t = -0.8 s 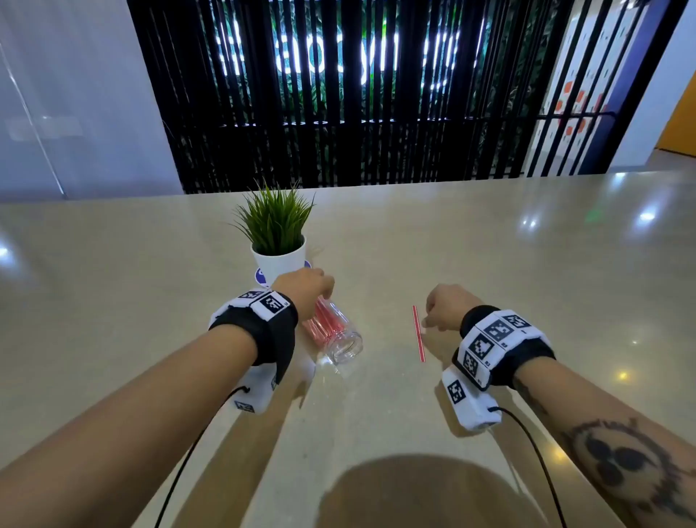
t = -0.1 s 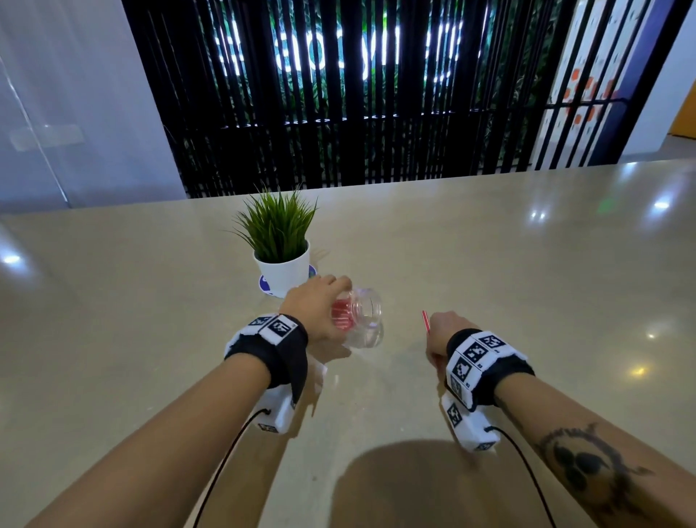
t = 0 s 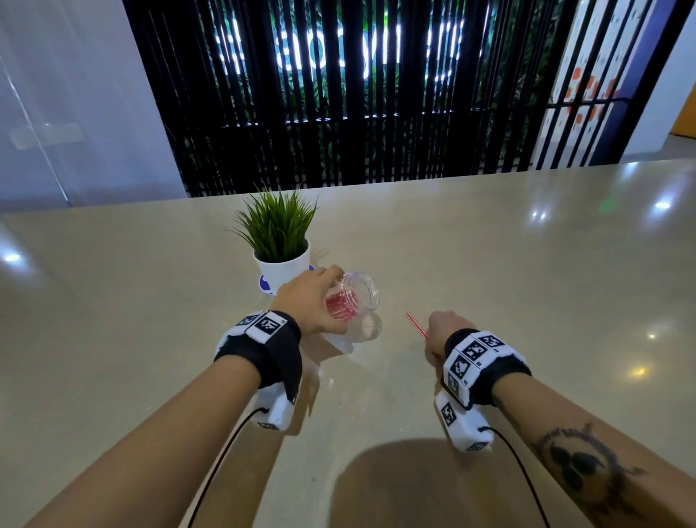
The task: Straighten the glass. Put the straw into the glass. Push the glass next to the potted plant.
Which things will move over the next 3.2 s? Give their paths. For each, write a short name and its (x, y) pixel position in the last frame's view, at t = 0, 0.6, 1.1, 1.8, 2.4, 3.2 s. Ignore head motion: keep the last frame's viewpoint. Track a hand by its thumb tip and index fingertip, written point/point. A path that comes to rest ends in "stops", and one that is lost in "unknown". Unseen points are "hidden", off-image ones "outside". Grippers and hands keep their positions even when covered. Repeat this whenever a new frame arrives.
clear glass jar of red straws: (348, 299) (336, 306) (343, 307) (338, 308) (354, 300) (348, 229)
red straw: (419, 328) (409, 297) (358, 212) hidden hidden hidden
left hand: (351, 327)/(345, 283) (353, 304)/(335, 262) (360, 307)/(344, 267) (356, 305)/(339, 265) (364, 289)/(347, 264) (355, 246)/(332, 222)
right hand: (442, 345)/(438, 342) (417, 317)/(421, 320) (353, 235)/(358, 240) (347, 246)/(351, 234) (333, 277)/(358, 248) (334, 233)/(352, 206)

